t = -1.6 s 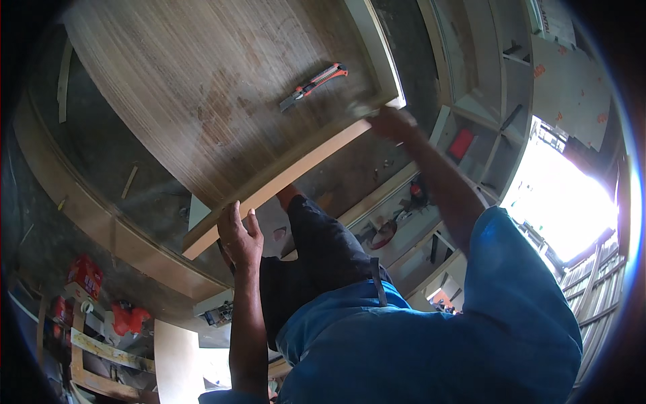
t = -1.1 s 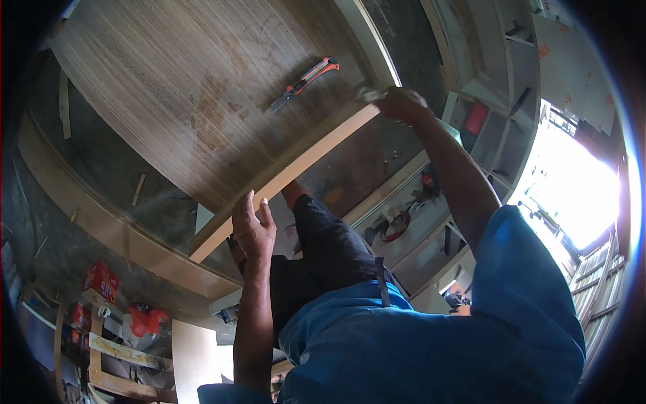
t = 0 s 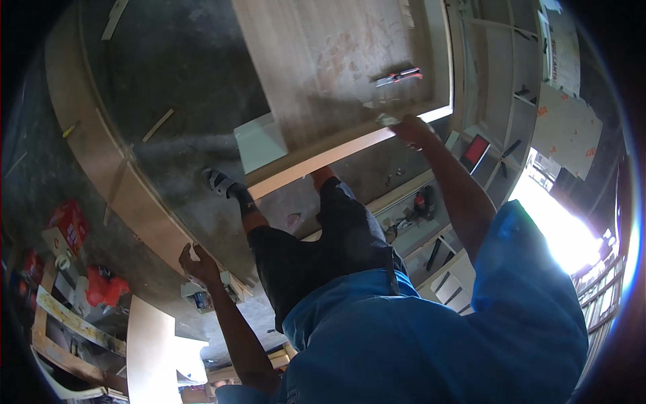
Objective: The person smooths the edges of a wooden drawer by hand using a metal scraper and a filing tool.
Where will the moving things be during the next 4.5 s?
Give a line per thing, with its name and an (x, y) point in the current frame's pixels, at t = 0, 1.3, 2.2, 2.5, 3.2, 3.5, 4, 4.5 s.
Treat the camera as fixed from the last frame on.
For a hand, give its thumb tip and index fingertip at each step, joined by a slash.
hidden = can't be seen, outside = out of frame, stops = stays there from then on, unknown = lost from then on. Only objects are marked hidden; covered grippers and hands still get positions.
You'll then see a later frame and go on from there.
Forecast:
metal try square with red and black handle: (428, 137) (471, 145) (460, 135) (452, 129) (379, 155) (324, 173) (258, 225) (456, 139)
left hand: (196, 242)/(189, 243) (258, 190)/(241, 183) (251, 193)/(231, 187) (236, 199)/(224, 196) (195, 262)/(192, 259) (188, 273)/(187, 270) (196, 247)/(191, 245) (288, 182)/(272, 164)
right hand: (382, 128)/(395, 133) (454, 117)/(452, 111) (448, 113)/(449, 107) (441, 115)/(439, 108) (362, 142)/(365, 136) (306, 162)/(311, 158) (242, 197)/(244, 188) (447, 121)/(447, 117)

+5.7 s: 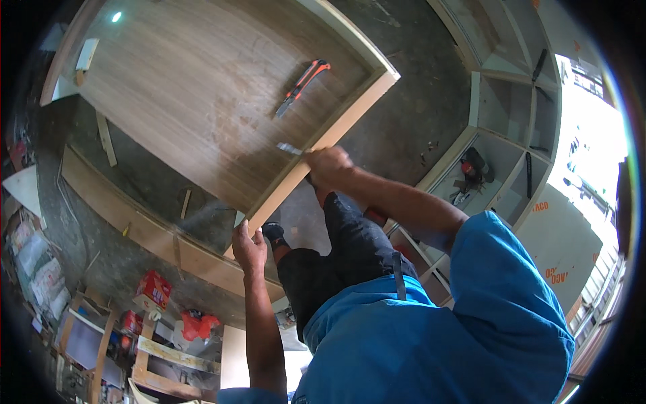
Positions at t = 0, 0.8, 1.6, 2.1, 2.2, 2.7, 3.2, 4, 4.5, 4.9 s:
metal try square with red and black handle: (337, 178) (279, 258) (304, 225) (284, 267) (291, 245) (294, 248) (321, 230) (341, 206) (356, 186) (346, 199)
left hand: (256, 231)/(244, 222) (234, 289)/(227, 289) (236, 294)/(235, 294) (230, 257)/(237, 257) (231, 248)/(238, 248) (222, 258)/(231, 261) (272, 215)/(252, 210) (290, 214)/(259, 204) (261, 231)/(245, 220) (247, 246)/(232, 238)
right hand: (319, 159)/(320, 152) (247, 244)/(246, 239) (265, 203)/(273, 212) (242, 248)/(254, 248) (249, 223)/(262, 226) (257, 220)/(269, 230) (278, 195)/(292, 205) (306, 160)/(312, 168) (317, 149)/(325, 158) (298, 177)/(306, 182)

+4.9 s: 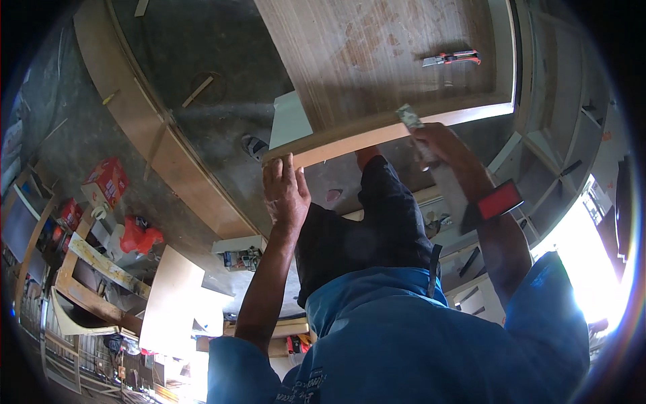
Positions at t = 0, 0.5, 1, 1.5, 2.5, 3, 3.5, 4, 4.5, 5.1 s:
metal try square with red and black handle: (443, 180) (373, 203) (325, 209) (329, 224) (451, 174) (524, 148) (493, 142) (461, 138) (352, 153) (305, 224)
left hand: (301, 171)/(288, 153) (277, 175)/(270, 162) (258, 190)/(249, 183) (250, 211)/(244, 205) (284, 179)/(275, 160) (275, 175)/(267, 162) (271, 174)/(262, 163) (238, 201)/(230, 194) (213, 234)/(206, 229) (210, 236)/(205, 232)
right hand: (408, 131)/(407, 140) (339, 152)/(343, 161) (293, 167)/(299, 171) (295, 181)/(301, 180) (453, 128)/(452, 127) (509, 112)/(508, 105) (487, 109)/(487, 107) (450, 119)/(454, 114) (339, 143)/(343, 137) (281, 170)/(287, 159)

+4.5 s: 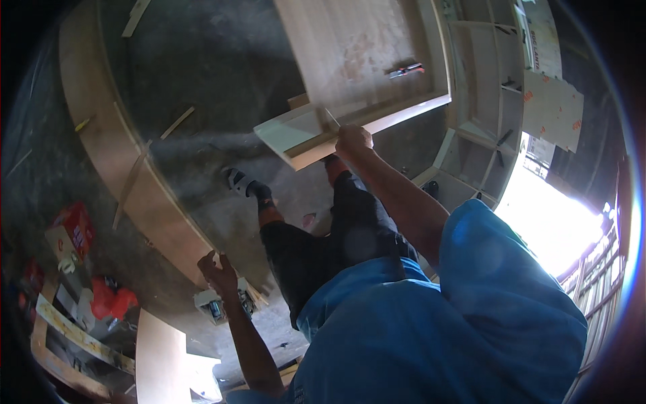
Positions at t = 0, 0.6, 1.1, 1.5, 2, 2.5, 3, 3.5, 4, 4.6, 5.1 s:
metal try square with red and black handle: (353, 147) (327, 213) (301, 222) (351, 190) (414, 183) (428, 174) (436, 168) (440, 161) (460, 155) (455, 210) (460, 192)
left hand: (222, 254)/(213, 252) (218, 259)/(210, 257) (223, 261)/(215, 259) (244, 228)/(235, 226) (288, 159)/(285, 177) (264, 167)/(263, 172) (379, 138)/(368, 117) (366, 150)/(349, 128) (370, 143)/(361, 123) (440, 107)/(435, 89) (440, 106)/(437, 92)
right hand: (342, 140)/(342, 137) (300, 167)/(301, 159) (279, 197)/(284, 192) (313, 153)/(314, 160) (366, 159)/(371, 173) (397, 145)/(399, 159) (414, 137)/(413, 152) (419, 123)/(416, 138) (451, 119)/(446, 130) (455, 184)/(449, 190) (457, 165)/(452, 171)

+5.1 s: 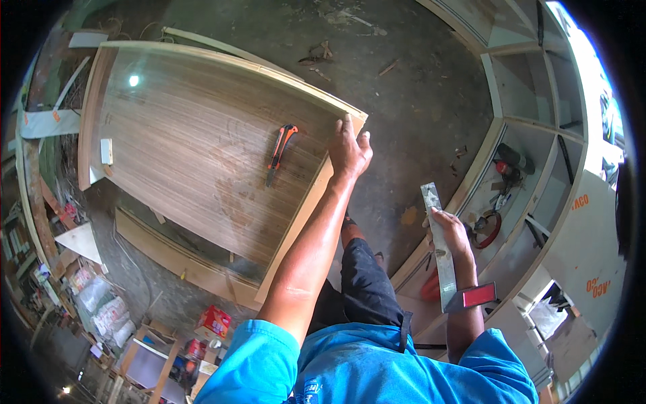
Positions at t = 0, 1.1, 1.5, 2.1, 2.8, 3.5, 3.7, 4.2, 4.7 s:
metal try square with red and black handle: (444, 259) (404, 173) (397, 189) (402, 171) (335, 260) (494, 221) (478, 253) (465, 222) (462, 237)
left hand: (365, 134)/(347, 117) (321, 213)/(310, 200) (307, 244)/(289, 233) (299, 258)/(282, 250) (270, 286)/(258, 286) (328, 217)/(314, 203) (307, 236)/(304, 235) (297, 326)/(292, 324) (324, 289)/(325, 297)
right hand: (435, 210)/(428, 225) (358, 135)/(370, 143) (363, 174)/(365, 167) (374, 165)/(377, 156) (307, 256)/(309, 250) (474, 207)/(474, 205) (465, 235)/(466, 234) (454, 209)/(455, 207) (473, 211)/(473, 204)

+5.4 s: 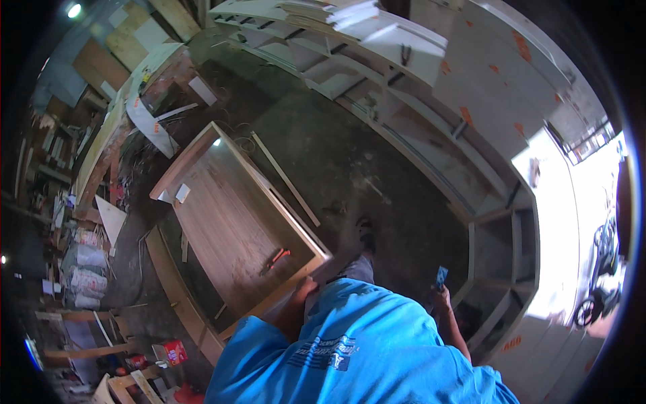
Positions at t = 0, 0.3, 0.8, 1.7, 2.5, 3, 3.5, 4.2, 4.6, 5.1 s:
metal try square with red and black handle: (436, 293) (442, 235) (377, 114) (246, 71) (182, 112) (159, 173) (153, 202) (155, 197) (163, 186) (181, 165)
left hand: (322, 284)/(318, 287) (313, 237)/(309, 236) (331, 117)/(327, 127) (224, 56)/(230, 64) (196, 134)/(204, 137) (213, 158)/(213, 174) (209, 154)/(207, 174) stops
right hand: (432, 288)/(431, 287) (433, 237)/(433, 235) (371, 116)/(372, 118) (248, 71)/(249, 76) (186, 111)/(187, 113) (158, 175)/(159, 177) (154, 201)/(154, 203) (156, 194)/(155, 199) (164, 182)/(163, 188) (182, 161)/(181, 166)

